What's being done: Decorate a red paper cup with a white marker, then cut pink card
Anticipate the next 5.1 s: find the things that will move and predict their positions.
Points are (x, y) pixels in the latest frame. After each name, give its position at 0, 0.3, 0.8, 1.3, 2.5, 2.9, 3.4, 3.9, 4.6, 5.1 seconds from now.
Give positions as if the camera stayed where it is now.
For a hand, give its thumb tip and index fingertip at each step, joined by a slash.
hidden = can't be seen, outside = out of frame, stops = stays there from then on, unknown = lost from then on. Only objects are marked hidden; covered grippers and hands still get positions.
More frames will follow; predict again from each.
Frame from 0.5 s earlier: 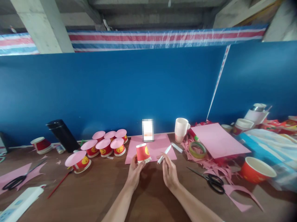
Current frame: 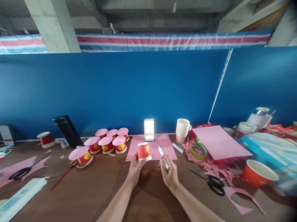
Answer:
white marker: (164, 158) (163, 163) (160, 169) stops
left hand: (145, 159)/(141, 151) (147, 160)/(143, 151) (149, 161)/(146, 152) (150, 162)/(146, 152) stops
right hand: (162, 161)/(161, 159) (161, 166)/(159, 157) (158, 167)/(155, 164) (159, 165)/(157, 158) (158, 167)/(155, 161) stops

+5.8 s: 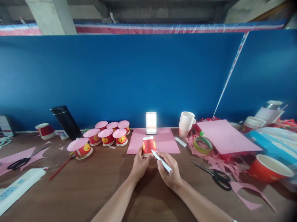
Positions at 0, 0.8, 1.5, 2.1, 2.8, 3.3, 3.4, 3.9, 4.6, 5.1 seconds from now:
white marker: (162, 162) (162, 160) (162, 160) (164, 161) (164, 161) (163, 161) (163, 161) (163, 161) (168, 154) (164, 154)
right hand: (160, 160)/(156, 155) (161, 160)/(157, 155) (160, 160)/(156, 155) (161, 159)/(158, 155) (161, 159)/(158, 155) (161, 159)/(157, 156) (160, 159)/(157, 156) (160, 159)/(157, 155) (164, 154)/(162, 146) (161, 155)/(158, 147)

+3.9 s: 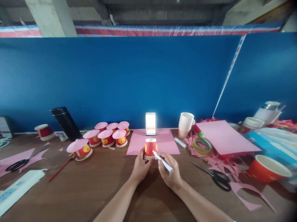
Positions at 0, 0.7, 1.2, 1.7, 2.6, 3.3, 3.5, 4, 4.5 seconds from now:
red paper cup with gold emblem: (151, 148) (150, 148) (150, 146) (151, 145) (149, 145) (148, 145) (148, 145) (152, 148) (138, 142)
white marker: (163, 162) (168, 155) (164, 155) (165, 154) (165, 155) (165, 156) (165, 156) (166, 155) (175, 151)
left hand: (154, 157)/(148, 147) (152, 155)/(146, 146) (150, 154)/(146, 147) (149, 153)/(146, 145) (151, 154)/(147, 144) (141, 149)/(151, 146) (142, 150)/(151, 147) (152, 157)/(152, 146) (144, 149)/(139, 141)
right hand: (160, 160)/(157, 156) (164, 155)/(162, 147) (161, 156)/(158, 148) (161, 156)/(159, 147) (161, 156)/(159, 148) (161, 157)/(159, 148) (160, 157)/(158, 149) (163, 156)/(160, 148) (167, 153)/(175, 142)

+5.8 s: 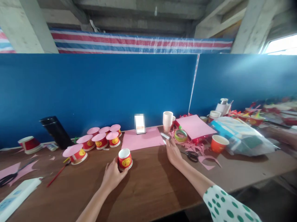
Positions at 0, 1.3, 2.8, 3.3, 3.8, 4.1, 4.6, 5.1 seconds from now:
red paper cup with gold emblem: (125, 160) (120, 161) (115, 160) (108, 158) stops
pink card with traced circles: (195, 126) (194, 126) (146, 163) (149, 168) (144, 169) (145, 171) (146, 176) (147, 178)
left hand: (127, 166)/(122, 160) (124, 166)/(116, 156) (117, 165)/(111, 159) (112, 162)/(97, 156) (142, 197)/(141, 180) (146, 213)/(148, 193) (138, 181)/(140, 172) (139, 165)/(136, 155)
right hand: (171, 148)/(166, 139) (192, 137)/(189, 134) (134, 181)/(131, 173) (153, 185)/(147, 175) (163, 177)/(157, 169) (193, 161)/(187, 155) (197, 160)/(193, 156) (196, 159)/(196, 159)

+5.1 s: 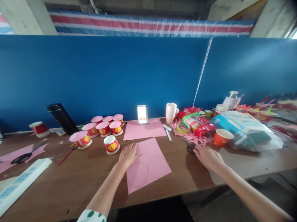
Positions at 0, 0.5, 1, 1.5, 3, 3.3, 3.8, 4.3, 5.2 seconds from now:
pink card with traced circles: (147, 165) (148, 168) (147, 172) (142, 187) (153, 137) (153, 135) (141, 122) (139, 124) (148, 134)
black scissors: (190, 147) (192, 150) (193, 153) (191, 152) (169, 128) (170, 126) (160, 132) (154, 142) (159, 146)
left hand: (140, 153)/(138, 144) (141, 156)/(137, 147) (142, 159)/(138, 150) (135, 162)/(133, 161) (143, 139)/(143, 139) (147, 143)/(146, 146) (130, 132)/(130, 131) (133, 133)/(134, 132) (142, 140)/(143, 141)
right hand: (196, 151)/(197, 151) (199, 154)/(196, 150) (201, 156)/(196, 151) (200, 155)/(191, 149) (164, 132)/(166, 128) (165, 130)/(167, 127) (162, 134)/(160, 134) (157, 150)/(155, 148) (159, 152)/(159, 158)

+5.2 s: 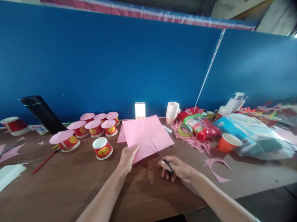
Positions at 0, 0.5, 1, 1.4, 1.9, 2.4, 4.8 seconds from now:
pink card with traced circles: (147, 138) (148, 140) (149, 140) (149, 140) (149, 140) (152, 143) (153, 151)
black scissors: (162, 159) (162, 159) (162, 160) (163, 160) (163, 161) (164, 162) (180, 169)
left hand: (140, 145)/(140, 145) (141, 146)/(141, 146) (142, 146)/(142, 147) (142, 146)/(142, 146) (142, 146)/(143, 146) (146, 148)/(146, 149) (140, 148)/(139, 148)
right hand: (160, 162)/(159, 166) (160, 162)/(159, 167) (160, 162)/(159, 168) (160, 163)/(159, 168) (159, 163)/(159, 168) (159, 161)/(160, 166) (178, 184)/(174, 164)

